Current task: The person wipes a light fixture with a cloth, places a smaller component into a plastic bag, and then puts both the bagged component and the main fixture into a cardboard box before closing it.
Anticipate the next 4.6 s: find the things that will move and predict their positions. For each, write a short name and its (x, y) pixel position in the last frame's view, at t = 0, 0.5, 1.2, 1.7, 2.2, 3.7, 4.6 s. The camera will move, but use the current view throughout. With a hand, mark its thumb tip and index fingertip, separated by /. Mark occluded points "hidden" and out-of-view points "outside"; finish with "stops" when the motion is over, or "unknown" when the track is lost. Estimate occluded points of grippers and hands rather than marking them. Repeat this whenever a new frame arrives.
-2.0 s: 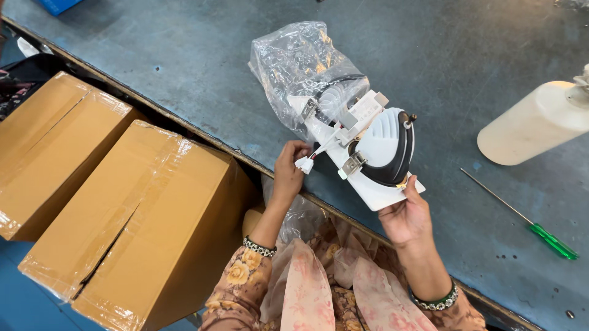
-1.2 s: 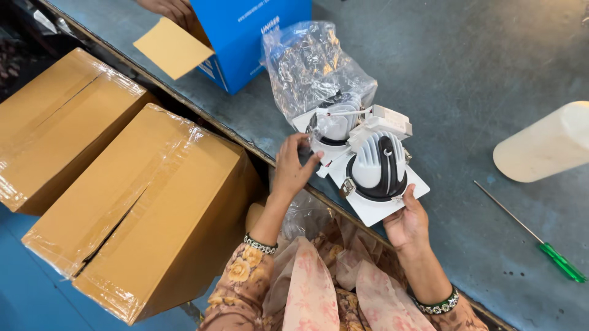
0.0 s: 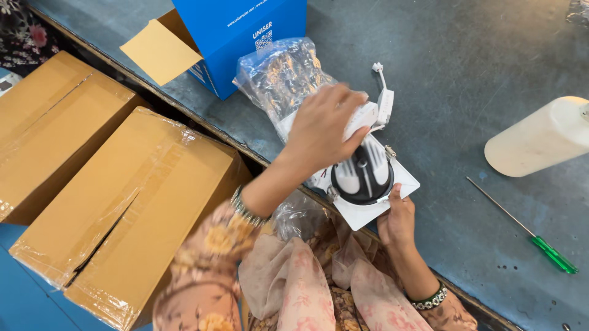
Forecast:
white twin-spot light fixture: (345, 154) (354, 155) (369, 151) (360, 161) (360, 154) (351, 142) (351, 150)
clear plastic bag: (285, 85) (289, 80) (325, 78) (331, 90) (331, 88) (341, 100) (343, 128)
left hand: (360, 129)/(354, 103) (349, 92)/(349, 80) (361, 114)/(366, 98) (372, 124)/(353, 114) (366, 124)/(365, 121) (321, 170)/(317, 165) (343, 202)/(335, 186)
right hand: (399, 184)/(382, 177) (391, 190)/(376, 181) (396, 187)/(383, 179) (389, 185)/(374, 178) (389, 187)/(375, 178) (391, 177)/(380, 169) (376, 193)/(367, 181)

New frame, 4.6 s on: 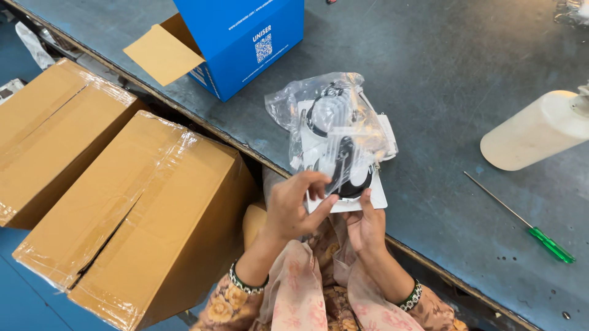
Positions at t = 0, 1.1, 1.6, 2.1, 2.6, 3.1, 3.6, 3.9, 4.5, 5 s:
white twin-spot light fixture: (339, 143) (339, 137) (368, 128) (354, 122) stops
clear plastic bag: (331, 124) (321, 114) (362, 117) (361, 116) (360, 107) (362, 109) (362, 105) (357, 95) (352, 102) (349, 111)
left hand: (336, 195)/(327, 180) (400, 146)/(398, 147) (349, 172)/(361, 150) (365, 145)/(359, 139) (388, 146)/(385, 139) (386, 149)/(385, 144) (382, 135)/(380, 132) (393, 119)/(389, 114) (360, 120)/(356, 104) (352, 103)/(351, 100)
right hand: (369, 187)/(360, 177) (359, 183)/(359, 169) (367, 186)/(359, 176) (403, 225)/(418, 202) (409, 197)/(409, 180) (355, 179)/(394, 152) (367, 158)/(376, 140) (340, 161)/(357, 128) (380, 123)/(389, 111) (363, 128)/(361, 116)

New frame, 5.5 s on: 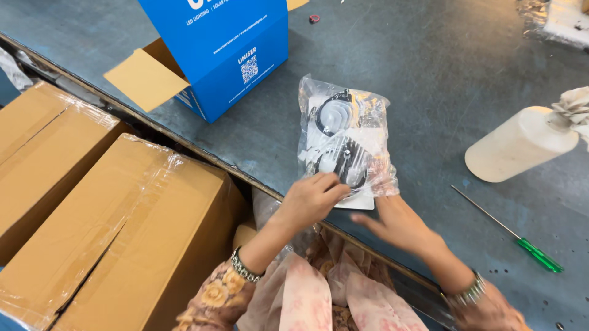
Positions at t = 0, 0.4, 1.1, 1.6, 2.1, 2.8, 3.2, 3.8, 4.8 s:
white twin-spot light fixture: (341, 144) (341, 144) (341, 144) (341, 144) (329, 158) (342, 161) (342, 161) (342, 161) (412, 144)
clear plastic bag: (345, 136) (342, 131) (345, 134) (350, 134) (353, 158) (348, 160) (351, 163) (362, 165) (415, 141)
blue UNISER cardboard box: (217, 70) (217, 70) (217, 70) (217, 70) (217, 70) (231, 61) (212, 85) (213, 106) (207, 100)
left hand: (342, 197)/(346, 189) (353, 203)/(356, 172) (353, 189)/(351, 165) (310, 178)/(290, 159) (326, 205)/(330, 195) (240, 82)/(226, 73) (285, 75)/(269, 67) (232, 155)/(229, 116) (235, 147)/(227, 125)
right hand: (358, 213)/(363, 185) (379, 188)/(395, 173) (382, 204)/(387, 207) (392, 199)/(397, 195) (404, 196)/(404, 187) (404, 202)/(407, 191) (405, 180)/(419, 147) (348, 155)/(365, 132) (451, 80)/(452, 81)

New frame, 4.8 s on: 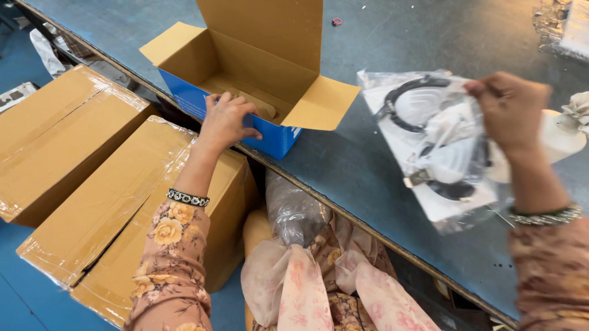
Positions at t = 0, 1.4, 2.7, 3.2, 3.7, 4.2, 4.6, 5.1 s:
white twin-spot light fixture: (436, 143) (355, 126) (356, 133) (350, 135) stops
clear plastic bag: (436, 145) (359, 126) (355, 130) stops
blue UNISER cardboard box: (241, 94) (357, 144) (351, 144) (351, 144) (347, 145) (351, 140) (359, 142) (356, 144)
left hand: (262, 139)/(257, 118) (328, 170)/(329, 160) (363, 169)/(363, 143) (199, 124)/(194, 119) (256, 95)/(250, 82) (270, 95)/(263, 81) (313, 123)/(309, 115) (310, 94)/(286, 39)
right hand: (475, 89)/(476, 90) (336, 83)/(348, 76) (397, 154)/(397, 130) (485, 126)/(492, 117) (488, 132)/(487, 118) (439, 67)/(436, 48) (420, 78)/(453, 60) (409, 104)/(462, 72)

